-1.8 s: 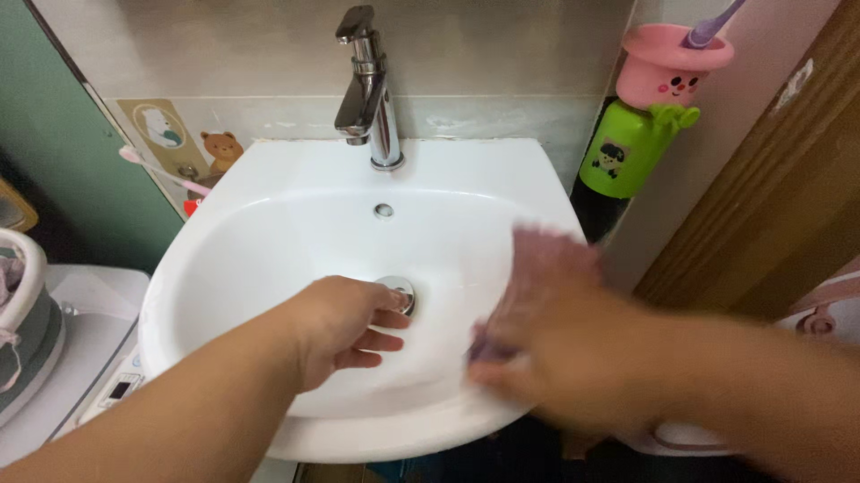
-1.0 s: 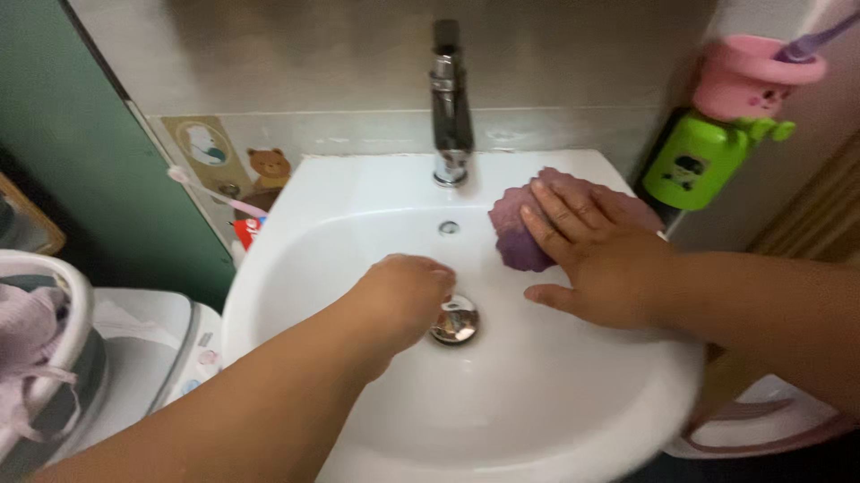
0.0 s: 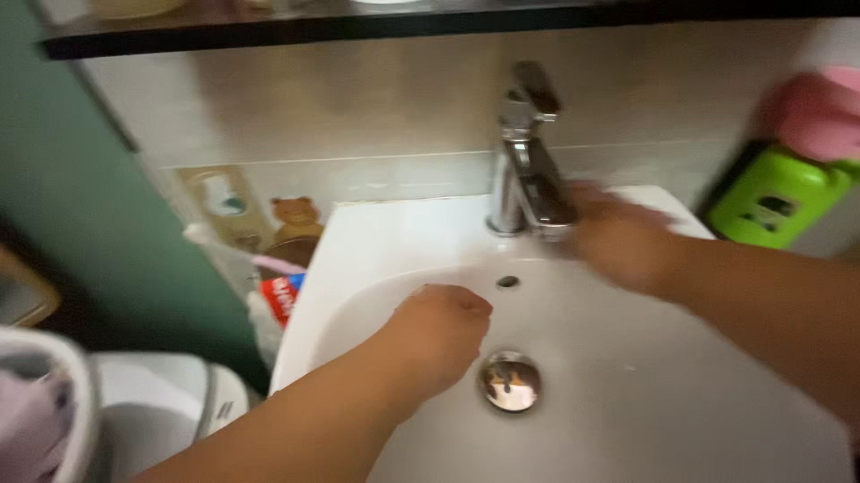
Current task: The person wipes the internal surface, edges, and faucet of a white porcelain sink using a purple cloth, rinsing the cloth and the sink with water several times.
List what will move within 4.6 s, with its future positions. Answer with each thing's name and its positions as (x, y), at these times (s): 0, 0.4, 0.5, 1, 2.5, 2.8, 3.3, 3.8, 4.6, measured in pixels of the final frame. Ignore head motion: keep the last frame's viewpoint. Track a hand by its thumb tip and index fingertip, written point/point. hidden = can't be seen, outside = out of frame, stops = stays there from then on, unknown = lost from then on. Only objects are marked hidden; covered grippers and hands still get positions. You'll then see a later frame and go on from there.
purple cloth: (586, 204) (612, 207) (640, 222) (545, 245) (399, 226) (433, 230) (435, 247) (403, 257) (432, 258)
left hand: (469, 325)/(483, 326) (465, 312)/(477, 316) (466, 317)/(478, 321) (487, 265)/(488, 243) (430, 243)/(417, 198) (460, 275)/(462, 215) (433, 290)/(450, 222) (402, 302)/(422, 229) (447, 296)/(455, 228)
right hand: (557, 233)/(565, 194) (599, 233)/(593, 202) (599, 254)/(597, 231) (508, 256)/(486, 262) (561, 313)/(541, 247) (563, 311)/(542, 247) (562, 318)/(537, 246) (564, 327)/(538, 251) (603, 325)/(584, 246)

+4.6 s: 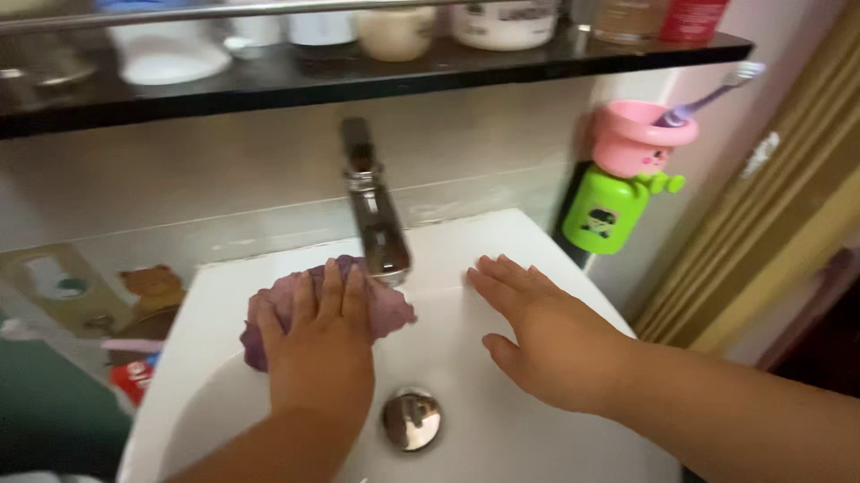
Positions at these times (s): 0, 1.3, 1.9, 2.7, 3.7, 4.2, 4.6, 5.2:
purple cloth: (329, 302) (474, 277) (370, 355) (421, 248) (412, 289) (425, 277) (442, 310) (495, 263)
left hand: (349, 338)/(350, 268) (493, 298)/(491, 277) (379, 302)/(381, 341) (406, 188)/(424, 198) (396, 227)/(408, 191) (394, 204)/(399, 184) (412, 258)/(409, 214) (327, 272)/(355, 281)
right hand: (495, 343)/(470, 271) (537, 317)/(528, 258) (464, 334)/(447, 314) (455, 241)/(433, 246) (457, 223)/(433, 244) (464, 220)/(442, 244) (454, 221)/(420, 258) (505, 191)/(473, 219)

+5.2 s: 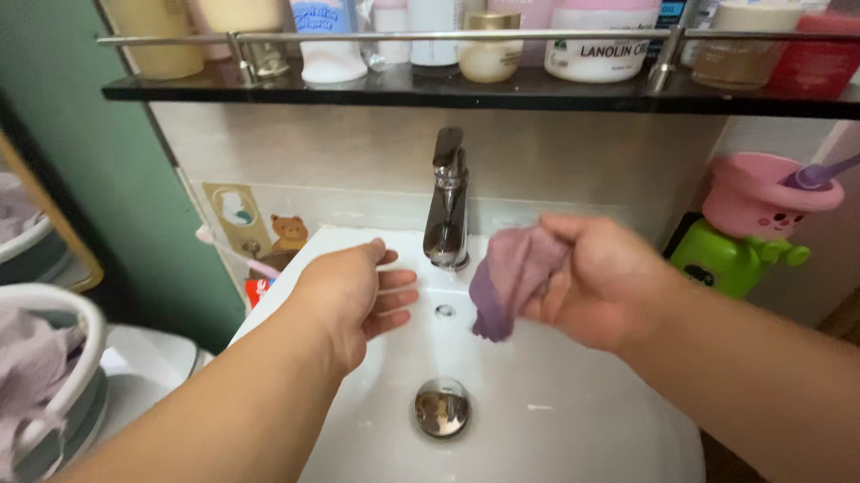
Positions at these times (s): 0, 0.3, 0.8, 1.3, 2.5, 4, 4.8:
purple cloth: (513, 275) (443, 201) (380, 155) (457, 165) (443, 275) (395, 250) (434, 201)
left hand: (377, 247)/(398, 261) (381, 186)/(406, 205) (381, 167)/(412, 188) (366, 172)/(401, 200) (374, 189)/(413, 229) (429, 280)/(434, 264) (409, 170)/(435, 178)
right hand: (538, 213)/(503, 232) (443, 199)/(419, 244) (402, 176)/(391, 146) (453, 143)/(438, 149) (472, 189)/(435, 228) (413, 322)/(402, 294) (458, 334)/(466, 270)

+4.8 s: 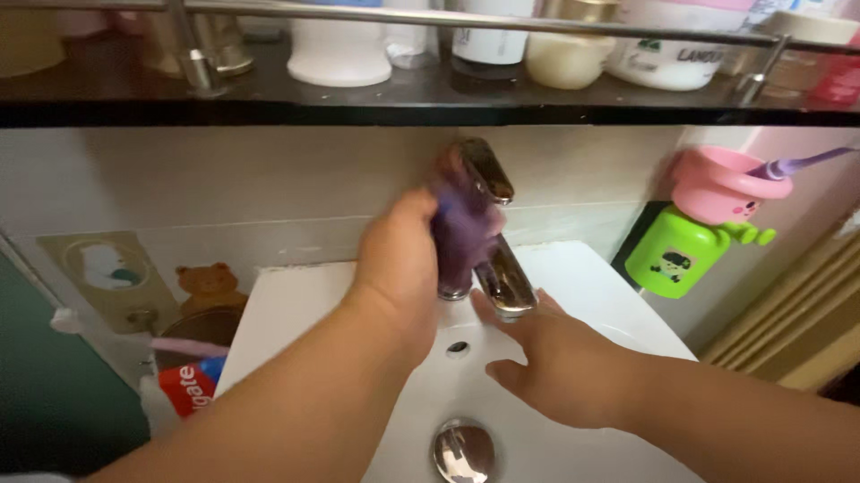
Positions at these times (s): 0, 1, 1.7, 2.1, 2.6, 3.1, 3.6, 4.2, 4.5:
purple cloth: (462, 225) (491, 219) (484, 211) (474, 219) (465, 231) (432, 258) (418, 322) (353, 322) (430, 312)
left hand: (425, 189)/(459, 196) (485, 194)/(488, 175) (482, 174)/(490, 152) (479, 172)/(508, 168) (447, 195)/(477, 204) (478, 275)/(452, 276) (445, 368)/(391, 291) (370, 373)/(349, 303) (413, 356)/(408, 290)
right hand: (498, 372)/(482, 293) (513, 378)/(486, 294) (515, 372)/(476, 289) (514, 372)/(482, 310) (505, 380)/(483, 309) (505, 389)/(481, 323) (506, 381)/(497, 328) (508, 377)/(495, 294) (506, 387)/(489, 301)

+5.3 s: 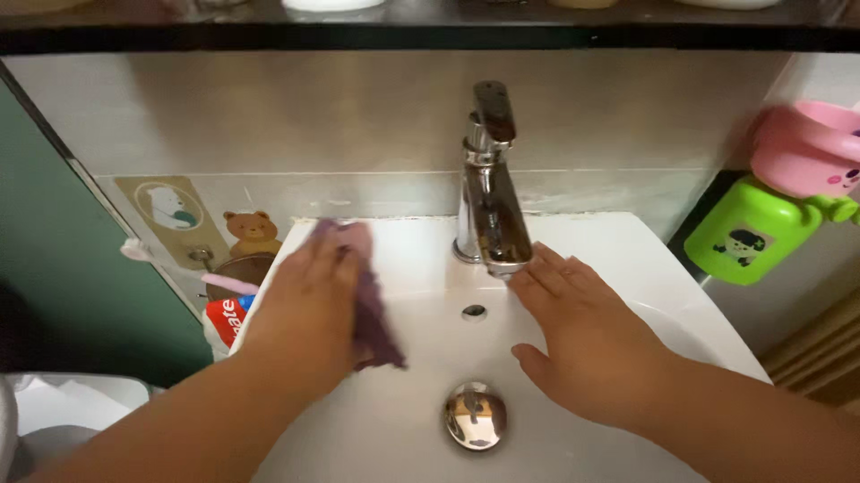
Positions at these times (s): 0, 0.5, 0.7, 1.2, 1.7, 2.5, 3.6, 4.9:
purple cloth: (360, 295) (389, 293) (346, 303) (414, 307) (496, 465) outside (467, 349) (525, 392)
chrome faucet lever: (493, 111) (493, 111) (493, 111) (493, 111) (493, 111) (493, 111) (488, 105) (518, 117)
left hand: (371, 358)/(361, 254) (398, 346)/(388, 237) (380, 354)/(350, 253) (420, 333)/(414, 274) outside/(507, 479) outside (448, 277)/(480, 287) (509, 345)/(537, 308)
right hand: (523, 351)/(512, 269) (548, 357)/(526, 268) (563, 361)/(547, 273) (586, 382)/(561, 288) (606, 432)/(561, 360) outside (528, 164)/(492, 175) (542, 306)/(491, 366)

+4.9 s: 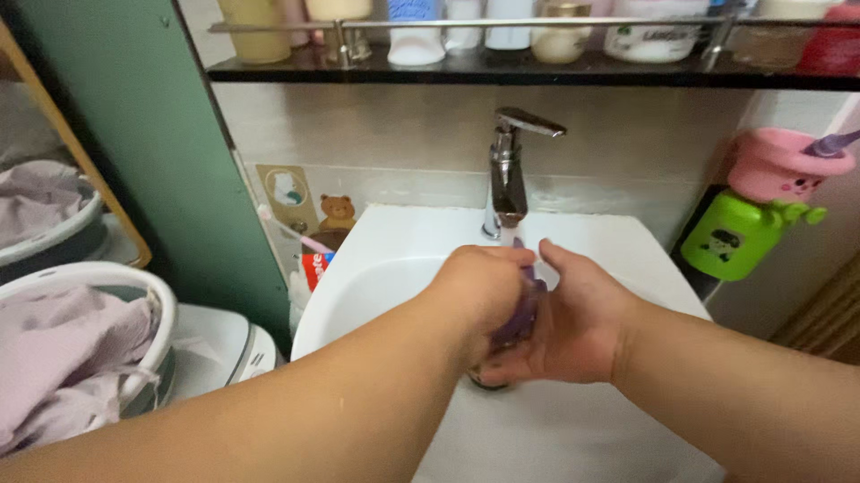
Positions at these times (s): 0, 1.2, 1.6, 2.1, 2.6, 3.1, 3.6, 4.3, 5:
purple cloth: (521, 306) (432, 416) (540, 369) (570, 412) (558, 459) (377, 450) (493, 439) (388, 357) (534, 377)
left hand: (513, 272)/(535, 253) (389, 352)/(400, 343) (395, 404)/(395, 407) (400, 411)/(405, 413) (399, 406)/(401, 408) (393, 339)/(407, 344) (418, 348)/(430, 366) (533, 418)/(514, 411) (520, 399)/(517, 380)
right hand: (540, 255)/(501, 295) (400, 405)/(405, 440) (484, 429)/(500, 397) (518, 437)/(548, 445) (549, 427)/(563, 456) outside/(379, 470) (519, 452)/(515, 450) (574, 465)/(578, 474) (574, 404)/(561, 399)

